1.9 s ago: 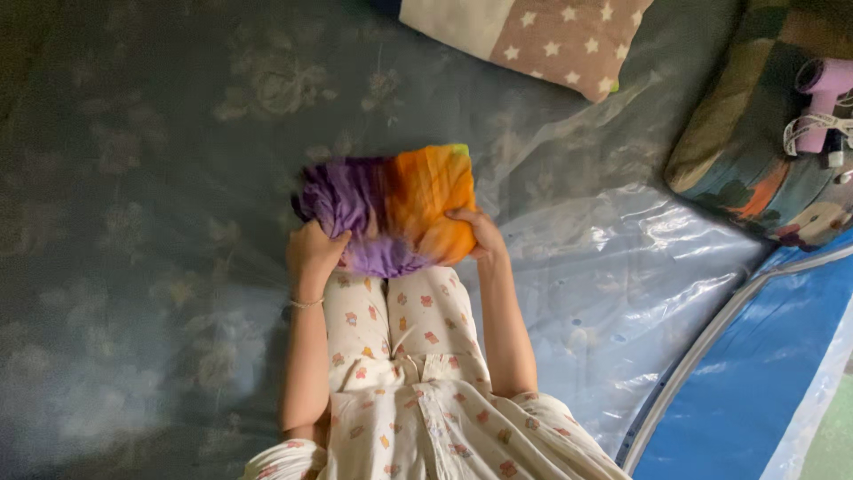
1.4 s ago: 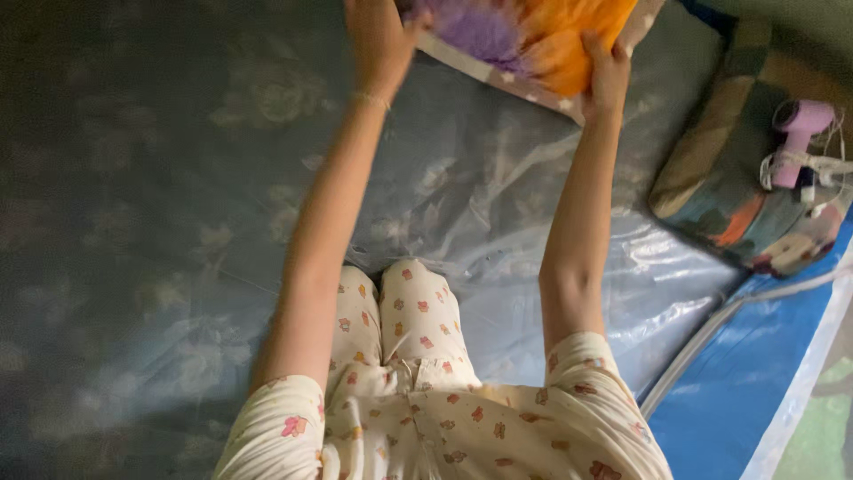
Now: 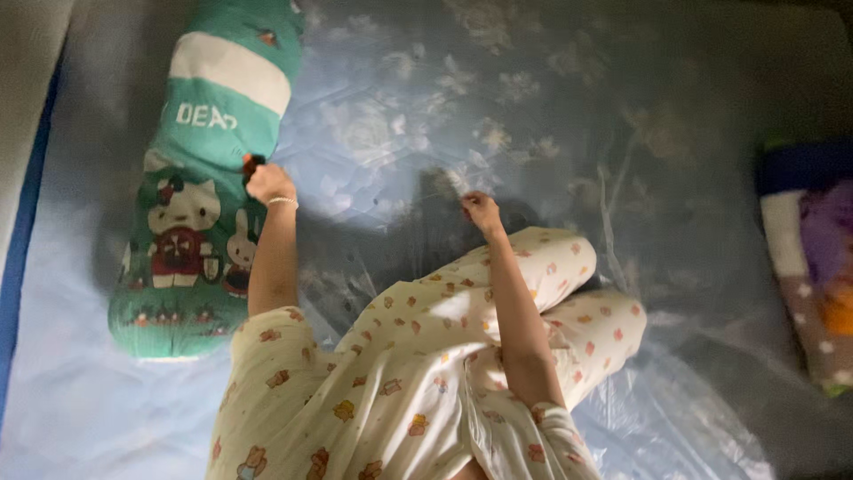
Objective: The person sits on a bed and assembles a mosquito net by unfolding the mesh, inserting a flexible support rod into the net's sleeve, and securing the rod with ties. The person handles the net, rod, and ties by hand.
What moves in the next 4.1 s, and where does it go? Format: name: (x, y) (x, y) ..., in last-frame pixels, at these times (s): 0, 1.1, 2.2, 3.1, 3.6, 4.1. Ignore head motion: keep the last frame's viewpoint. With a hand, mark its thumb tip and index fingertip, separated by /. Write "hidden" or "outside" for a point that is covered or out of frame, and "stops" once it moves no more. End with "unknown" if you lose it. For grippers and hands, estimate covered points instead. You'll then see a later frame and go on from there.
green cartoon bolster pillow: (207, 173) (358, 196) (527, 222) (566, 208) stops
left hand: (276, 168)/(274, 175) (453, 233)/(451, 238) (558, 313)/(549, 303) (625, 398)/(619, 389) outside outside
right hand: (461, 196)/(461, 196) (482, 167)/(457, 176) (662, 264)/(642, 272) outside outside outside

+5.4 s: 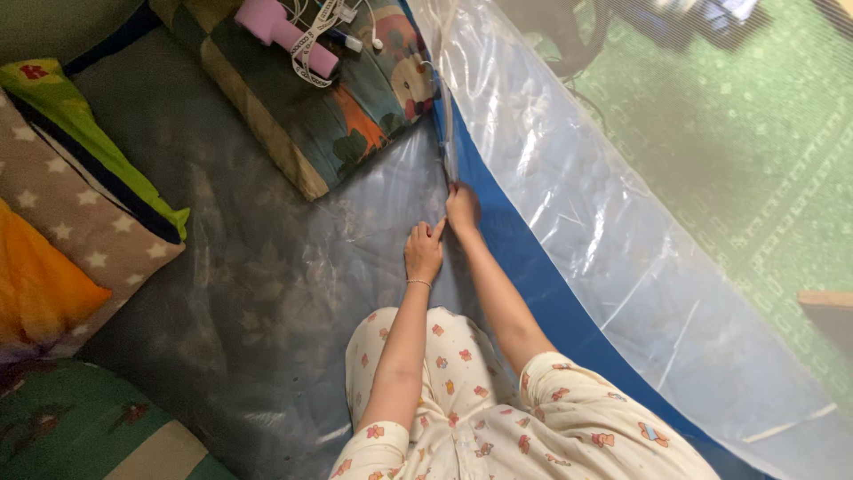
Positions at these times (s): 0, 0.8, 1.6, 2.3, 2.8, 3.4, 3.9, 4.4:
white mosquito net with blue border: (560, 260) (562, 307) (587, 336) (614, 362) (636, 397) (686, 424) (779, 467) (836, 459)
left hand: (438, 241)/(446, 217) (508, 322)/(508, 315) (557, 364)/(560, 351) (600, 416)/(596, 407) outside outside outside outside
right hand: (452, 181)/(453, 182) (522, 343)/(521, 344) (605, 415)/(609, 409) (668, 446)/(669, 442) outside outside outside outside

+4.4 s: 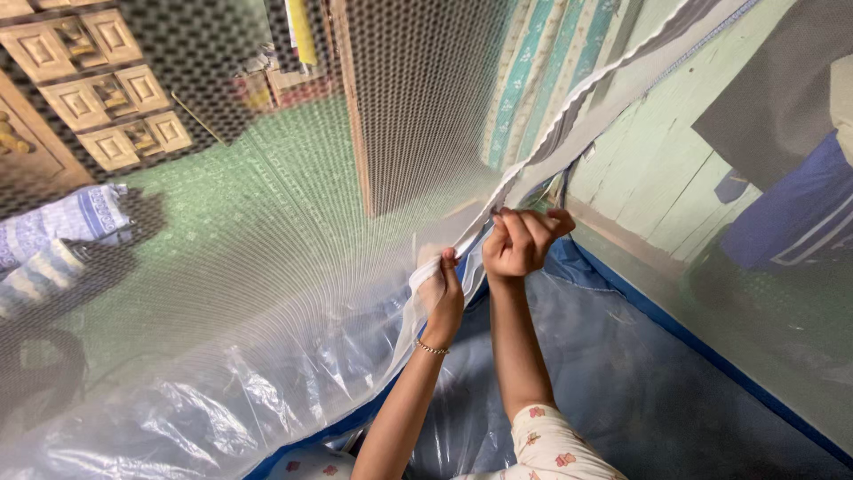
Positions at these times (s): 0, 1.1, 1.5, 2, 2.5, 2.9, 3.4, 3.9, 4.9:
white mosquito net with blue border: (360, 280) (318, 242) (275, 256) (199, 414) (225, 427) (166, 426) (74, 422) (108, 378) (11, 437)
left hand: (447, 253)/(455, 258) (427, 203)/(436, 217) (384, 237)/(398, 249) (364, 380)/(390, 367) outside outside outside outside outside
right hand: (500, 218)/(504, 215) (527, 133)/(536, 132) (529, 37)/(544, 39) (276, 409)/(263, 411) outside outside outside outside outside

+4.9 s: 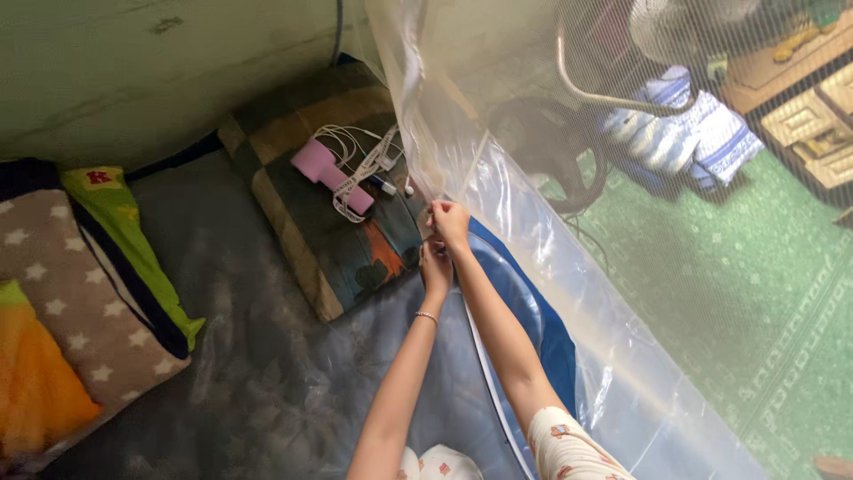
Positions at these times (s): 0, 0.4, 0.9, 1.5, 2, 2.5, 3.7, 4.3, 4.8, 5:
white mosquito net with blue border: (546, 267) (538, 246) (511, 217) (538, 211) (565, 193) (609, 157) outside outside (632, 474) (622, 467)
left hand: (445, 249)/(440, 239) (446, 227)/(435, 213) (444, 244)/(444, 243) (442, 175)/(439, 177) (484, 174)/(468, 143) (486, 151)/(488, 154) (546, 462)/(566, 451) (561, 444)/(582, 439) (571, 412)/(601, 401) (580, 407)/(619, 396)
right hand: (436, 201)/(431, 211) (434, 194)/(426, 204) (408, 170)/(399, 184) (439, 144)/(429, 161) (468, 117)/(451, 140) (517, 40)/(488, 73) outside outside outside outside

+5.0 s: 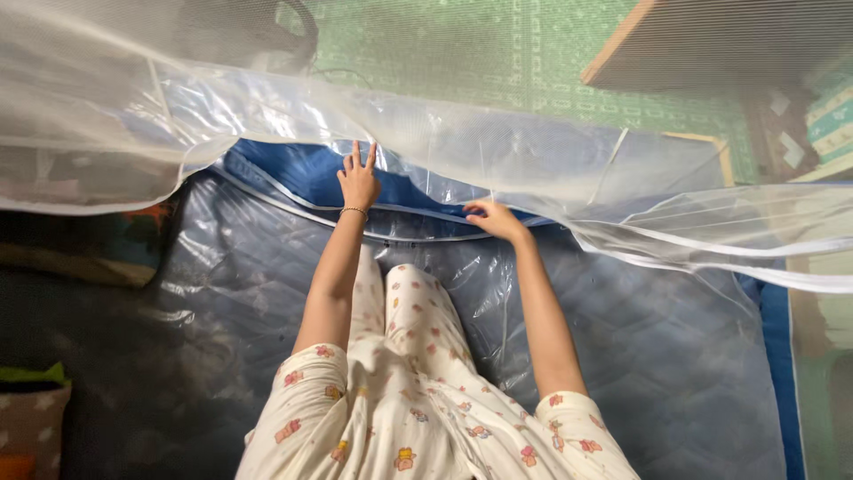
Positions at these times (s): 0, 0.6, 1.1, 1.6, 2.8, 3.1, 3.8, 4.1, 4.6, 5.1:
white mosquito net with blue border: (426, 180) (407, 165) (406, 182) (402, 221) (382, 260) (374, 237) (352, 223) (354, 226) (360, 227) (355, 239)
left hand: (372, 178)/(376, 142) (376, 190)/(395, 162) (378, 205)/(368, 186) (291, 233)/(277, 220) (265, 301)/(254, 308) (333, 239)/(308, 210) (284, 278)/(254, 266) (270, 269)/(251, 262) (234, 262)/(205, 272) (209, 292)/(162, 292)
right hand: (469, 220)/(467, 210) (428, 230)/(432, 202) (437, 232)/(433, 225) (482, 252)/(466, 250) (455, 268)/(447, 260) (408, 277)/(396, 237) (353, 253)/(339, 250) (336, 270)/(328, 260) (348, 265)/(335, 255) (341, 284)/(334, 248)

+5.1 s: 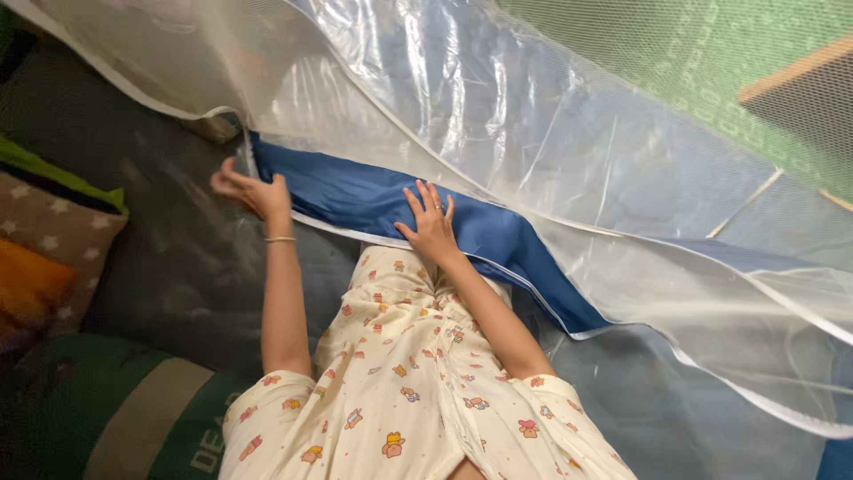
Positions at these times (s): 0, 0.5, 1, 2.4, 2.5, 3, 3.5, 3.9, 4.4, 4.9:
white mosquito net with blue border: (426, 187) (481, 213) (499, 216) (475, 206) (469, 204) (456, 200) (443, 202) (430, 203) stops
left hand: (269, 176)/(230, 157) (435, 248)/(438, 193) (431, 227)/(435, 190) (400, 254)/(401, 236) (394, 253)/(401, 237) (394, 245)/(399, 240) (316, 239)/(288, 225) (313, 235)/(294, 234) (293, 225)/(283, 228) (281, 222)/(271, 225)
right hand: (396, 225)/(406, 187) (525, 268)/(557, 246) (565, 260)/(566, 255) (510, 273)/(516, 267) (495, 247)/(499, 240) (441, 253)/(438, 247) (418, 255)/(412, 232) (399, 258)/(386, 247) stops

